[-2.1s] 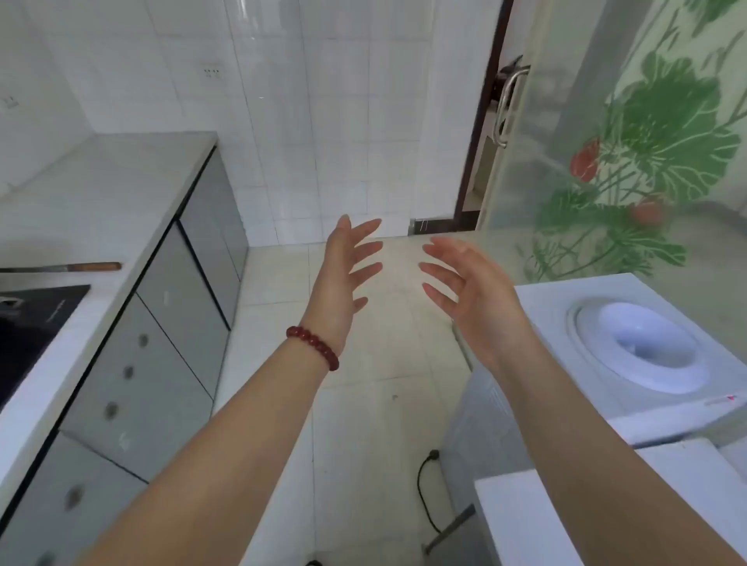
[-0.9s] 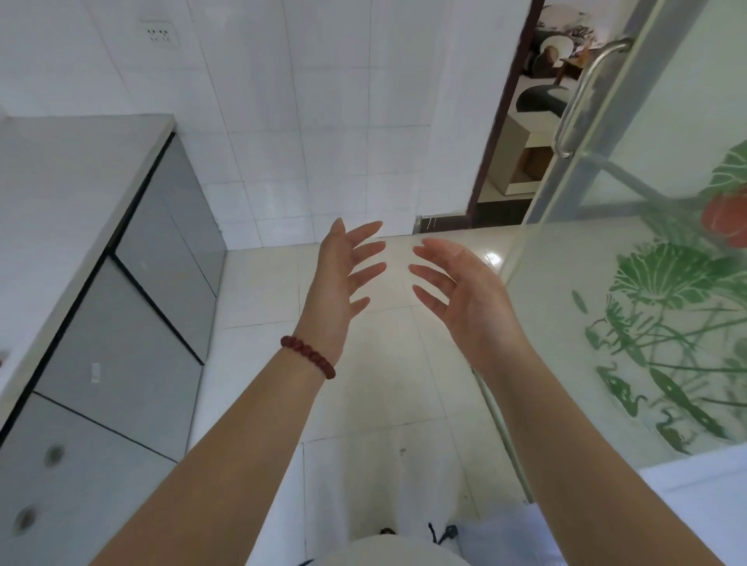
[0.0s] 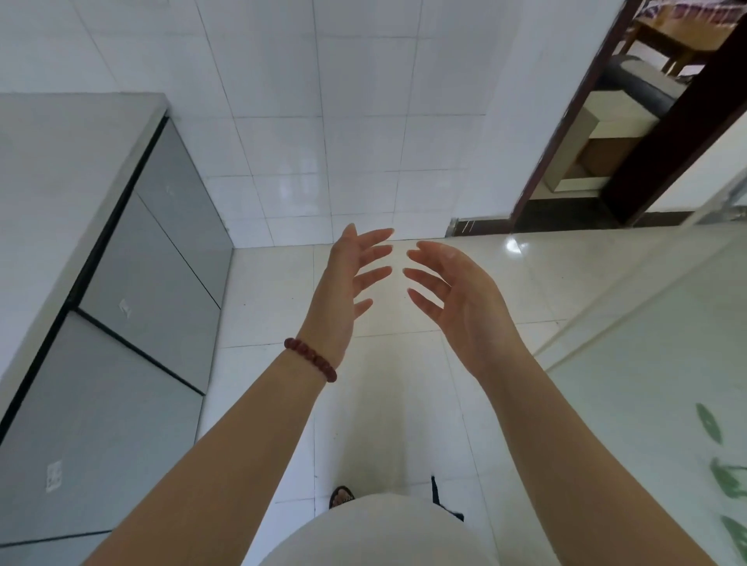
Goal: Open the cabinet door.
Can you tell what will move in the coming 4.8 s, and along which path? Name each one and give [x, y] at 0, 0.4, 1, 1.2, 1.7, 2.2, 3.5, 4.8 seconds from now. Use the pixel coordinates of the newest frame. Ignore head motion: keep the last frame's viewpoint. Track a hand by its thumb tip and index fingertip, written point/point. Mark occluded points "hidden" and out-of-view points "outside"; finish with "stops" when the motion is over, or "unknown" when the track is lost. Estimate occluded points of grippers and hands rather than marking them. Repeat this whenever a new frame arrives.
left hand: [350, 222]/[400, 229] [316, 162]/[355, 172] [255, 104]/[284, 114] [212, 107]/[244, 113] [111, 99]/[144, 110] [32, 115]/[62, 126] outside [7, 385]/[32, 371]
right hand: [437, 251]/[416, 245] [383, 184]/[368, 186] [304, 114]/[293, 119] [260, 110]/[252, 120] [159, 95]/[150, 107] [72, 105]/[66, 117] [37, 273]/[25, 283] [57, 322]/[59, 330]

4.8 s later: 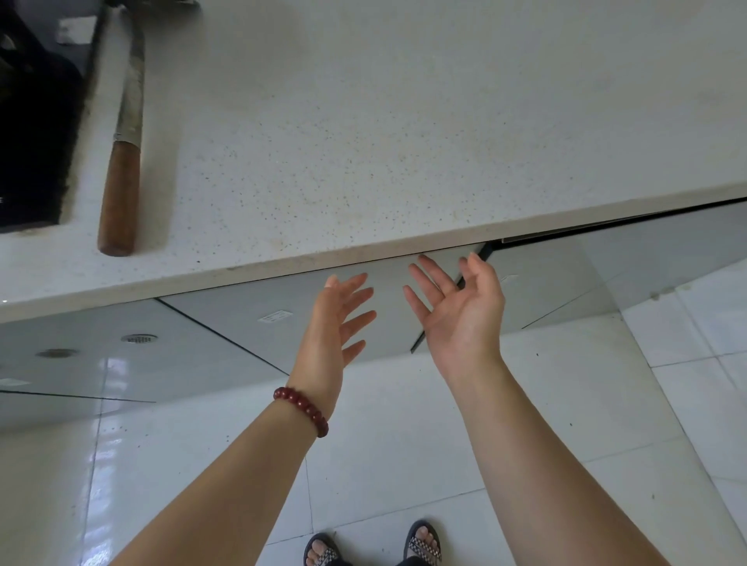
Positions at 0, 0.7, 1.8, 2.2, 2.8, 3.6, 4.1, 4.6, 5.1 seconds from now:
grey cabinet door hinged on its left: [306, 317] [316, 317] [323, 329] [324, 342] [300, 388] [262, 392] [249, 401] [209, 430] [209, 430]
left hand: [338, 273]/[375, 272] [333, 298]/[373, 290] [396, 354]/[414, 295] [403, 410]/[418, 341] outside/[323, 558] outside outside outside/[409, 456] [474, 321]/[492, 304]
right hand: [464, 257]/[450, 253] [479, 263]/[438, 263] [519, 354]/[456, 329] [584, 428]/[503, 390] outside outside outside [567, 467]/[490, 462] [598, 309]/[559, 318]

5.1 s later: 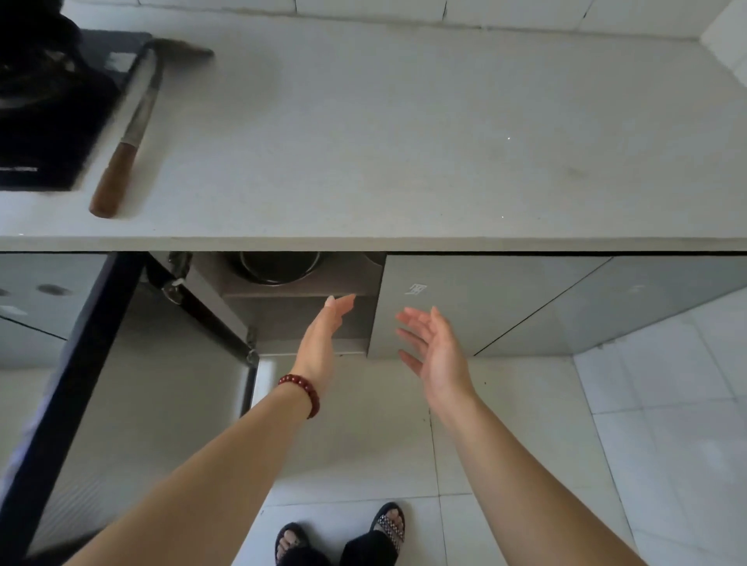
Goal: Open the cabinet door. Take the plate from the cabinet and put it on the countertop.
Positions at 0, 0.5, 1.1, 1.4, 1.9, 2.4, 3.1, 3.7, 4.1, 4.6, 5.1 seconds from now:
grey cabinet door hinged on its right: [469, 299] [469, 299] [478, 308] [475, 322] [497, 348] [533, 375] [615, 399] stops
left hand: [331, 301]/[358, 295] [349, 269]/[374, 273] [354, 272]/[381, 278] [366, 315]/[395, 318] [422, 405]/[442, 395] [527, 496]/[539, 474] [617, 523]/[623, 507] [614, 526]/[619, 508] [606, 512]/[614, 497] [514, 415]/[524, 403] [471, 309]/[491, 307]
right hand: [430, 310]/[401, 312] [452, 296]/[414, 293] [460, 304]/[422, 296] [474, 351]/[435, 337] [556, 449]/[510, 428] [664, 551]/[606, 520] outside/[681, 564] outside/[678, 564] [698, 557]/[644, 536] [594, 438]/[551, 427] [540, 324]/[510, 313]

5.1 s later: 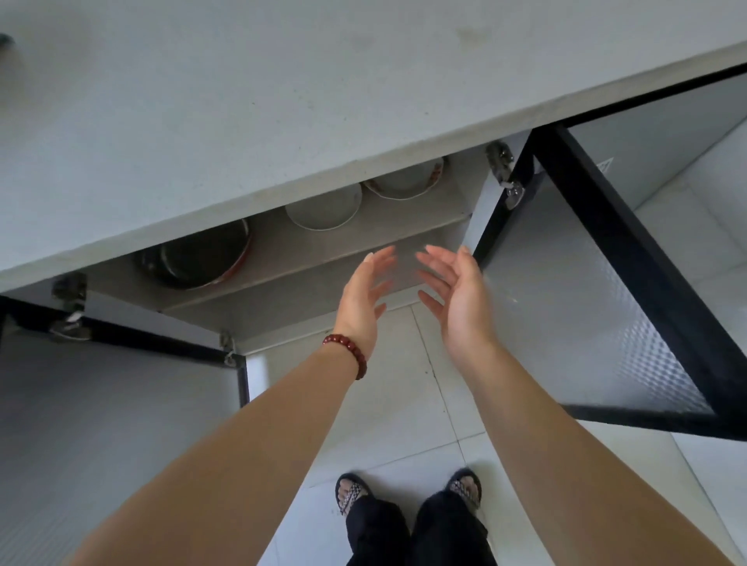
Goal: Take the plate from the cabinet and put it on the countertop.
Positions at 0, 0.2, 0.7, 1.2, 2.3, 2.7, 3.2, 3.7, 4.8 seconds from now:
white plate with red and orange pattern: [404, 177] [404, 177] [404, 177] [404, 177] [399, 181] [401, 185] [403, 194] [406, 202] [405, 209]
left hand: [370, 256]/[398, 246] [387, 231]/[410, 222] [381, 201]/[397, 194] [376, 200]/[392, 194] [405, 226]/[405, 203] [408, 226]/[407, 203] [411, 241]/[410, 214] [415, 248]/[413, 220] [347, 210]/[360, 205]
right hand: [458, 249]/[420, 247] [462, 220]/[430, 219] [457, 202]/[433, 199] [454, 202]/[433, 199] [455, 203]/[436, 199] [457, 204]/[437, 200] [456, 207]/[436, 203] [463, 213]/[444, 207] [456, 213]/[444, 208]

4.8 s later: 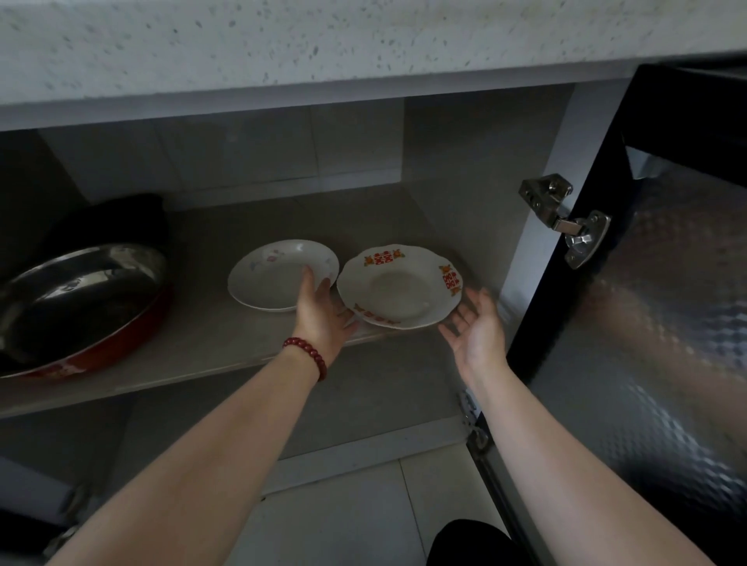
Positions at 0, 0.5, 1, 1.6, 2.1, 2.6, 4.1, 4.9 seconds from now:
white plate with red and orange pattern: [399, 286] [401, 294] [402, 301] [397, 295] [342, 294] hidden hidden hidden
left hand: [310, 267]/[334, 275] [305, 264]/[333, 279] [302, 257]/[336, 276] [274, 232]/[316, 272] outside/[138, 347] unknown
right hand: [476, 290]/[458, 284] [483, 286]/[469, 285] [488, 286]/[473, 287] [498, 267]/[485, 279] [560, 187]/[511, 221] unknown

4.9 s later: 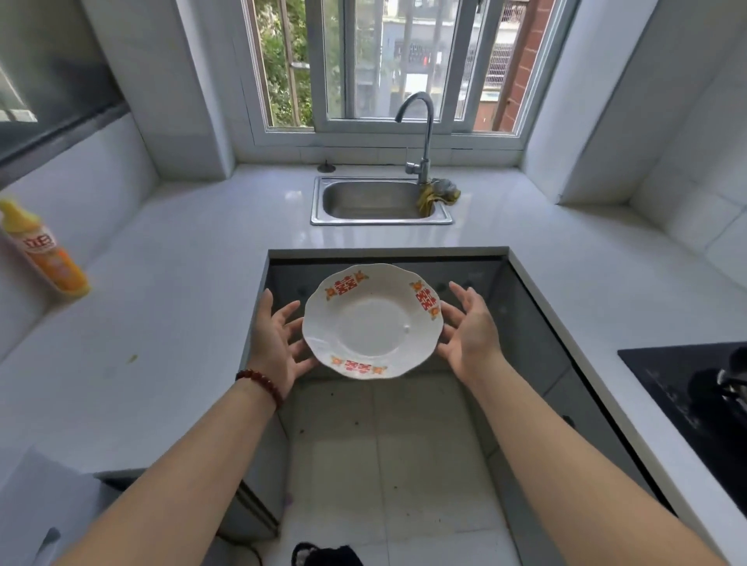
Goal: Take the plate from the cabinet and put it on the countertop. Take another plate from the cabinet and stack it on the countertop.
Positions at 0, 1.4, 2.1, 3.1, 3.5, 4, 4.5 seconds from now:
white plate with red and orange pattern: [372, 321] [128, 243] [34, 309] [23, 357] [28, 358] [33, 338] [33, 338]
left hand: [271, 292]/[302, 302] [27, 262]/[62, 274] outside outside outside outside outside
right hand: [465, 289]/[449, 283] [169, 202]/[164, 210] [57, 256]/[57, 270] [45, 298]/[45, 312] [51, 297]/[54, 313] [13, 267]/[9, 279] outside

